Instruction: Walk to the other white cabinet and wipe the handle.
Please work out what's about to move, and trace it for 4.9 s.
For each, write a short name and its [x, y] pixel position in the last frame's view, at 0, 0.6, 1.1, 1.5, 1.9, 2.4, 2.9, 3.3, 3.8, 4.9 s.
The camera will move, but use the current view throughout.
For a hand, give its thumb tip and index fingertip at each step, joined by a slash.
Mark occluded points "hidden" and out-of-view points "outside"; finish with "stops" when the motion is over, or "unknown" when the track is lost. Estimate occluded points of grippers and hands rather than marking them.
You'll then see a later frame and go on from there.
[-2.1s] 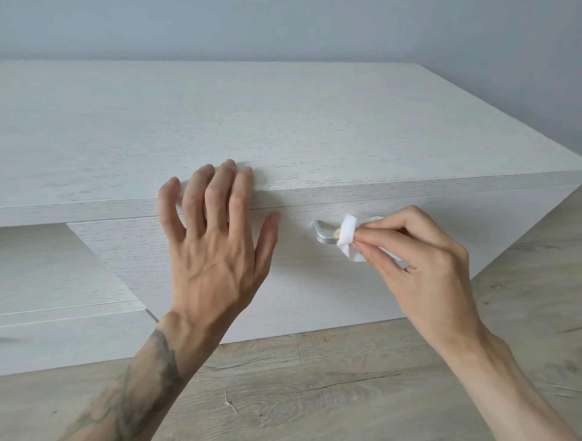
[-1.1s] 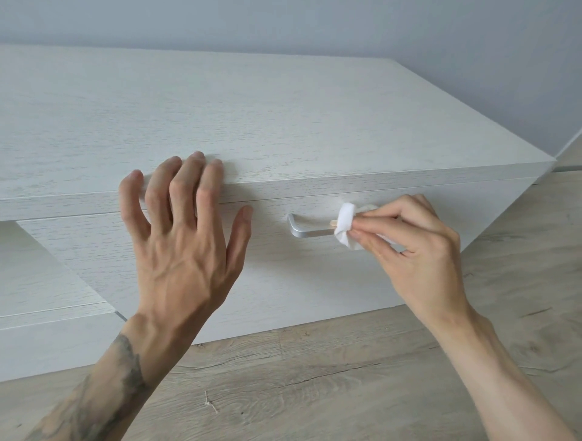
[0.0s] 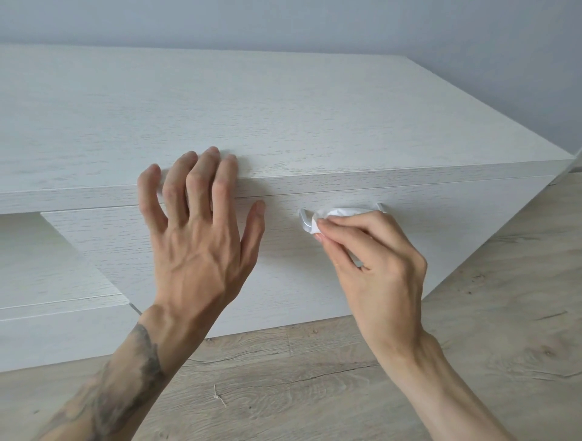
crumpled white wipe: [329, 218] [312, 229] [310, 231] [317, 221] [318, 218] [366, 219] [391, 222] [376, 229] [380, 230] [380, 223]
right hand: [332, 228]/[331, 219] [312, 220]/[308, 228] [313, 221]/[308, 226] [316, 225]/[310, 227] [315, 221]/[310, 224] [357, 231]/[361, 217] [394, 214]/[397, 203] [385, 221]/[391, 212] [385, 220]/[392, 213] [380, 230]/[385, 215]

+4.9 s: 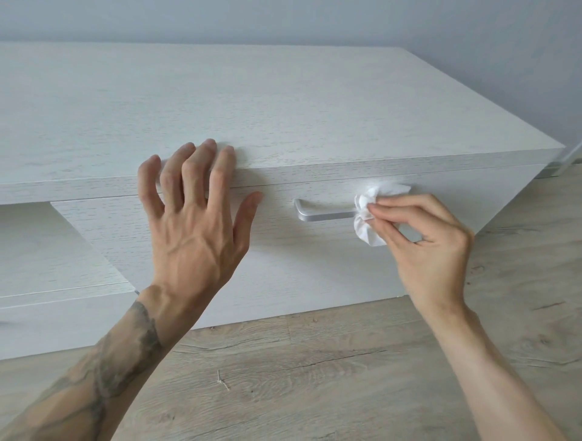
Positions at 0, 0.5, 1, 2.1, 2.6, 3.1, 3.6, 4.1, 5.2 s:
crumpled white wipe: [372, 212] [276, 227] [141, 270] outside outside outside outside outside outside
left hand: [244, 186]/[210, 148] [230, 197]/[205, 145] [65, 296]/[57, 256] outside outside outside outside outside outside
right hand: [372, 218]/[377, 204] [282, 234]/[280, 232] [152, 266]/[137, 254] outside outside outside outside outside outside

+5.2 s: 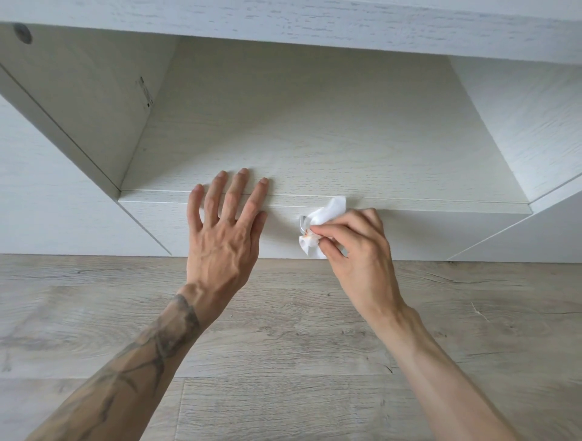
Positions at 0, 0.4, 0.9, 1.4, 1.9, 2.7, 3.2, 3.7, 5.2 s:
crumpled white wipe: [316, 226] [309, 224] [310, 224] [320, 227] [308, 228] [301, 223] [300, 225] [359, 235] [312, 239]
right hand: [327, 235]/[320, 226] [324, 236]/[311, 214] [323, 239]/[319, 227] [331, 241]/[330, 228] [316, 238]/[314, 227] [310, 236]/[302, 226] [311, 236]/[303, 227] [373, 239]/[370, 229] [311, 240]/[314, 241]

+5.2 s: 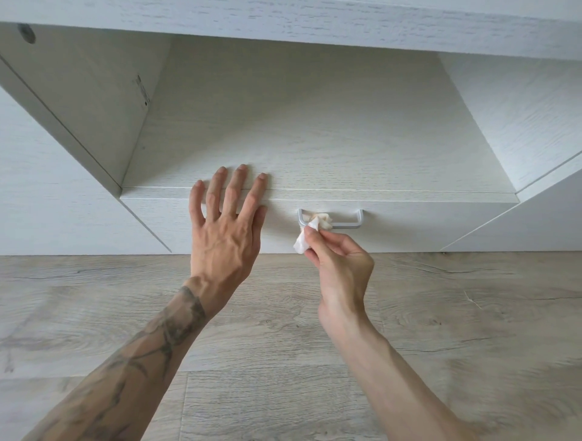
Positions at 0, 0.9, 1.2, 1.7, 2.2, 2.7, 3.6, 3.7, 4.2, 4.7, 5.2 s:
crumpled white wipe: [311, 231] [319, 217] [298, 212] [379, 220] [337, 201] [144, 158] outside outside outside outside outside
left hand: [258, 203]/[251, 170] [258, 202]/[253, 169] [258, 203]/[253, 170] [258, 203]/[251, 171] [259, 208]/[248, 171] [23, 200]/[46, 151] outside outside outside outside outside
right hand: [309, 232]/[313, 233] [319, 233]/[317, 223] [299, 220]/[297, 213] [385, 234]/[386, 221] [337, 206]/[342, 185] [168, 163]/[148, 146] outside outside outside outside outside

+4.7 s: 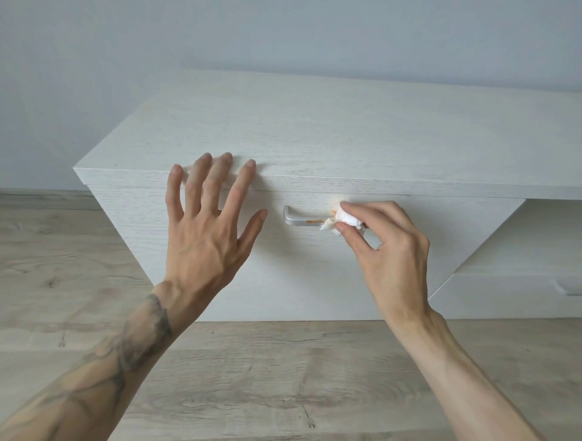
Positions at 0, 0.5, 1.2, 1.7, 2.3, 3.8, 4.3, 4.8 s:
crumpled white wipe: [341, 217] [326, 217] [322, 218] [303, 218] [342, 213] [298, 217] [288, 217] [297, 218]
right hand: [345, 225]/[347, 208] [339, 225]/[335, 215] [340, 222]/[335, 214] [325, 222]/[318, 214] [358, 228]/[351, 215] [301, 222]/[299, 217] [295, 221]/[286, 216] [307, 231]/[297, 222]

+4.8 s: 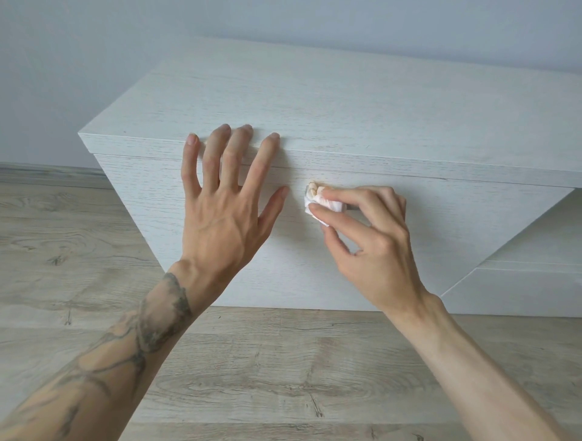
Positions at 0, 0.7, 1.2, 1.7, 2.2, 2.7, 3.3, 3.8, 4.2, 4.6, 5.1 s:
crumpled white wipe: [321, 200] [318, 195] [362, 199] [308, 195] [369, 201] [373, 201] [366, 201] [324, 196] [383, 204] outside hidden
left hand: [276, 179]/[256, 133] [275, 179]/[254, 132] [276, 179]/[255, 133] [277, 179]/[254, 132] [276, 179]/[253, 132] [277, 179]/[254, 134] [277, 178]/[254, 133] [278, 178]/[255, 132] [277, 183]/[262, 133] [390, 54]/[366, 13] unknown
right hand: [331, 214]/[321, 205] [327, 203]/[327, 203] [369, 204]/[370, 202] [316, 200]/[311, 200] [377, 211]/[380, 201] [379, 217]/[385, 205] [379, 210]/[377, 198] [341, 208]/[333, 196] [391, 210]/[394, 203] outside unknown

